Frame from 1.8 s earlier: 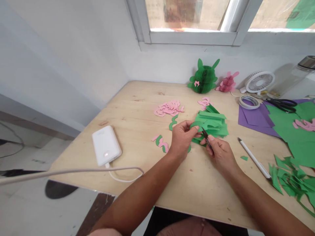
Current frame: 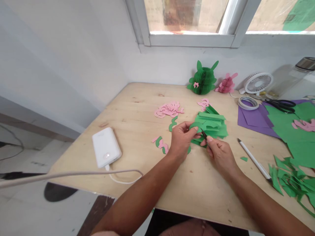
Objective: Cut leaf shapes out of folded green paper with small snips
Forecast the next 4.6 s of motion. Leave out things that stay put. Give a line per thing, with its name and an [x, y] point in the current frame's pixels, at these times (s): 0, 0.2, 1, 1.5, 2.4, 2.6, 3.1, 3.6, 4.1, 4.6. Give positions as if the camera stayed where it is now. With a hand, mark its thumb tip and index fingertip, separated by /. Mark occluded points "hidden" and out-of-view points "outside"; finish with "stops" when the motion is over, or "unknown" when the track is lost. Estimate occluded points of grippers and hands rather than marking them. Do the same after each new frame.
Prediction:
small black thread snips: [206, 138] [206, 138] [206, 137] [211, 136] [221, 134] [225, 136] [206, 142] stops
left hand: [201, 128]/[199, 128] [201, 128]/[199, 128] [202, 128]/[197, 130] [201, 130]/[196, 131] [201, 129]/[195, 132] [198, 126]/[192, 129] [199, 126]/[192, 129] [201, 127]/[193, 130] [202, 129]/[196, 132] [203, 129]/[198, 132]

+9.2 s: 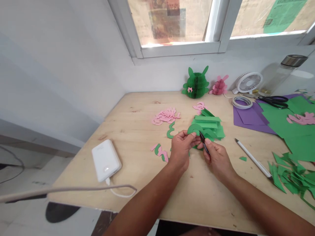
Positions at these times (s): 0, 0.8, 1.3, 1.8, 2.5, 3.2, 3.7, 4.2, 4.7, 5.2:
small black thread snips: [204, 143] [203, 144] [203, 144] [202, 144] [203, 144] [203, 141] [202, 144] [218, 136] [213, 138] [219, 134]
curved green paper cutout: [195, 129] [195, 130] [194, 130] [194, 130] [194, 130] [194, 130] [193, 129] [204, 141] [202, 139] [206, 142]
left hand: [199, 132]/[194, 135] [197, 134]/[193, 137] [197, 135]/[193, 137] [198, 135]/[193, 137] [198, 134]/[193, 137] [200, 134]/[194, 137] [197, 133]/[191, 135] [205, 144]/[201, 143] [201, 139]/[196, 139] [204, 141]/[200, 140]
right hand: [205, 138]/[200, 149] [204, 139]/[199, 150] [204, 139]/[199, 151] [203, 139]/[199, 151] [203, 139]/[199, 151] [204, 139]/[201, 151] [203, 140]/[198, 152] [209, 137]/[207, 139] [205, 141]/[205, 145] [210, 136]/[212, 142]

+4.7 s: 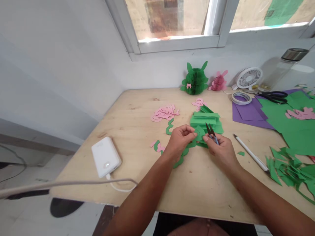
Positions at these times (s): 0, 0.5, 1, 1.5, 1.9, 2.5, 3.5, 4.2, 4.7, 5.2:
small black thread snips: [212, 134] [218, 130] [224, 130] [213, 133] [213, 133] [215, 132] [215, 131] [200, 137] [200, 139] [200, 140]
curved green paper cutout: [200, 134] [204, 138] [207, 132] [200, 131] [201, 126] [203, 128] [203, 128] [194, 125] stops
left hand: [199, 134]/[195, 135] [202, 137]/[199, 135] [209, 141]/[205, 138] [201, 133]/[195, 133] [203, 134]/[196, 135] [205, 136]/[198, 136] [203, 135]/[196, 135] [193, 131]/[189, 131] [192, 132]/[188, 133] [191, 133]/[188, 133]
right hand: [203, 136]/[204, 140] [209, 131]/[211, 138] [215, 128]/[218, 136] [203, 136]/[207, 142] [202, 136]/[208, 145] [205, 134]/[207, 139] [206, 133]/[208, 139] [201, 136]/[208, 153] [200, 136]/[198, 148] [200, 137]/[197, 148]

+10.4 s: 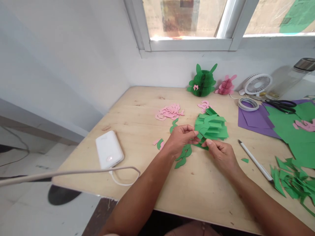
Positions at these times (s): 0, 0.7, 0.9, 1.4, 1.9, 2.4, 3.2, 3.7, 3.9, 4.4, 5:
right hand: [206, 140]/[203, 150] [207, 139]/[204, 150] [207, 140]/[204, 151] [207, 141]/[204, 150] [206, 141]/[205, 152] [206, 139]/[203, 150] [208, 140]/[215, 157] [208, 141]/[206, 151] [208, 141]/[205, 151] [208, 141]/[207, 152] [208, 141]/[208, 152]

